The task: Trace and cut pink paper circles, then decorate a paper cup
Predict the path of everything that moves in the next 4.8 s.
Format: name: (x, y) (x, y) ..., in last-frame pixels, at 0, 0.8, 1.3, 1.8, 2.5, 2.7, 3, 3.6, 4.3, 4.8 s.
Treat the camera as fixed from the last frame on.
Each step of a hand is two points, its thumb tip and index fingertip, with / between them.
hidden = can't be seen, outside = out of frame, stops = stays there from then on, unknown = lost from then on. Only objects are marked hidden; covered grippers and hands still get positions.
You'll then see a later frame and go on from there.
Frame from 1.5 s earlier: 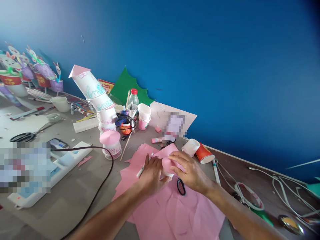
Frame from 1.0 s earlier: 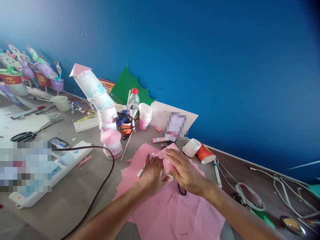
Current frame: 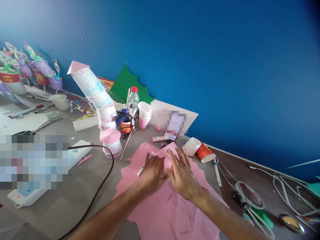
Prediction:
pink paper circle: (168, 163) (171, 165) (170, 164) (171, 165) (172, 166) (172, 166) (172, 166) (175, 167) (186, 161) (176, 170)
decorated white paper cup: (166, 173) (168, 175) (166, 173) (167, 174) (166, 175) (166, 175) (165, 175) (168, 176) (172, 171) (171, 176)
left hand: (164, 174)/(166, 164) (169, 176)/(168, 162) (170, 176)/(167, 163) (169, 176)/(167, 163) (169, 176)/(167, 165) (169, 176)/(167, 164) (170, 176)/(167, 163) (167, 177)/(169, 162) (168, 168)/(168, 153) (169, 164)/(165, 170)
right hand: (166, 167)/(168, 147) (175, 167)/(178, 150) (168, 165)/(169, 154) (171, 166)/(167, 156) (173, 165)/(168, 155) (173, 166)/(168, 155) (177, 165)/(170, 154) (181, 158)/(181, 152) (198, 157)/(194, 151) (187, 164)/(183, 159)

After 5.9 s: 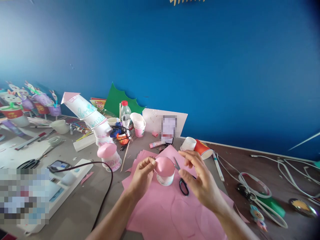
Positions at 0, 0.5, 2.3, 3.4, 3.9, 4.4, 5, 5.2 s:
pink paper circle: (165, 166) (166, 170) (167, 172) (168, 171) (167, 172) (164, 162) (100, 131) (96, 136)
decorated white paper cup: (165, 178) (165, 178) hidden hidden hidden (166, 174) (105, 144) (102, 147)
left hand: (156, 161)/(154, 169) (162, 165)/(160, 173) unknown
right hand: (178, 168)/(176, 155) (163, 180)/(163, 160) (164, 176)/(163, 161) (165, 178)/(166, 154) (161, 175)/(159, 163) (194, 162)/(186, 151) (186, 163)/(180, 157) (185, 163)/(180, 157)

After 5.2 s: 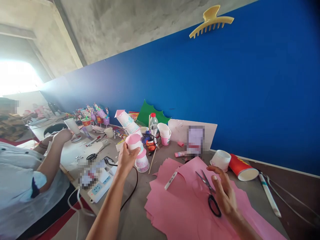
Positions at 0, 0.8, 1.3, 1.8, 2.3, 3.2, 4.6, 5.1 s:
pink glue stick: (181, 154) (181, 154) (181, 154) (181, 154) (184, 152) (198, 161) (232, 155) (215, 160)
short white paper cup: (221, 161) (221, 161) (221, 161) (221, 161) (221, 161) (221, 161) (170, 143) (172, 148)
left hand: (138, 146)/(132, 142) (141, 152)/(135, 147) (137, 154)/(130, 147) (180, 168)/(183, 161) (179, 156)/(180, 151) (197, 167)/(196, 168) (173, 144)/(168, 137) (172, 153)/(171, 145)
right hand: (213, 175)/(208, 169) (207, 177)/(203, 171) (208, 176)/(203, 171) (210, 175)/(204, 170) (209, 175)/(204, 169) (207, 171)/(201, 168) (229, 156)/(227, 167) (214, 162)/(215, 173)

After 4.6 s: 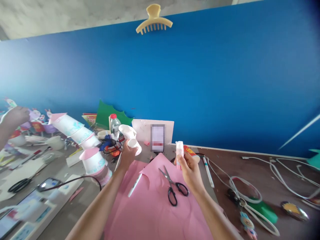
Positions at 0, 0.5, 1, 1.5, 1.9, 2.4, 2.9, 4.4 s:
pink glue stick: (179, 153) (168, 159) (168, 163) (144, 157) (136, 138) stops
white marker with pink tip: (135, 185) (135, 185) (135, 185) (135, 185) (135, 185) (135, 185) (135, 185) (164, 183)
left hand: (137, 147)/(132, 140) (135, 157)/(133, 149) (160, 202)/(160, 204) (162, 206)/(163, 204) (167, 209)/(165, 202) (165, 208)/(164, 203) (161, 208)/(162, 206) (158, 194)/(154, 190)
right hand: (179, 153)/(178, 162) (168, 160)/(171, 170) (168, 165)/(168, 167) (145, 157)/(146, 159) (136, 139)/(136, 141) (137, 142)/(138, 139) (173, 190)/(170, 188) (170, 200)/(158, 182)

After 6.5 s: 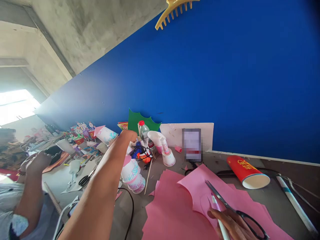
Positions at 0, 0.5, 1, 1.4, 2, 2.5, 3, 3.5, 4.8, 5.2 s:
white marker with pink tip: hidden hidden (222, 226) (264, 223) (248, 226) outside outside outside outside outside
plain white paper cup: hidden hidden (133, 118) (226, 174) (221, 214) (209, 210) (211, 215) stops

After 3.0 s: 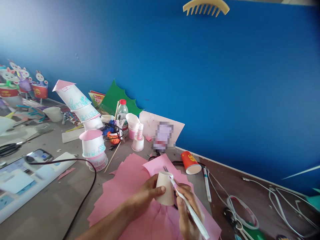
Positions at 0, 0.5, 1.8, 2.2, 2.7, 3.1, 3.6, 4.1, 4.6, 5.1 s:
white marker with pink tip: (189, 207) (189, 209) (189, 209) (191, 209) (193, 207) (194, 205) (196, 206) (190, 210) (193, 209) (195, 208)
right hand: (180, 198)/(176, 190) (179, 199)/(175, 192) (180, 198)/(175, 192) (182, 198)/(177, 191) (185, 194)/(178, 189) (186, 192)/(180, 189) (187, 195)/(181, 191) (181, 199)/(175, 192) (185, 196)/(178, 191) (187, 195)/(180, 191)

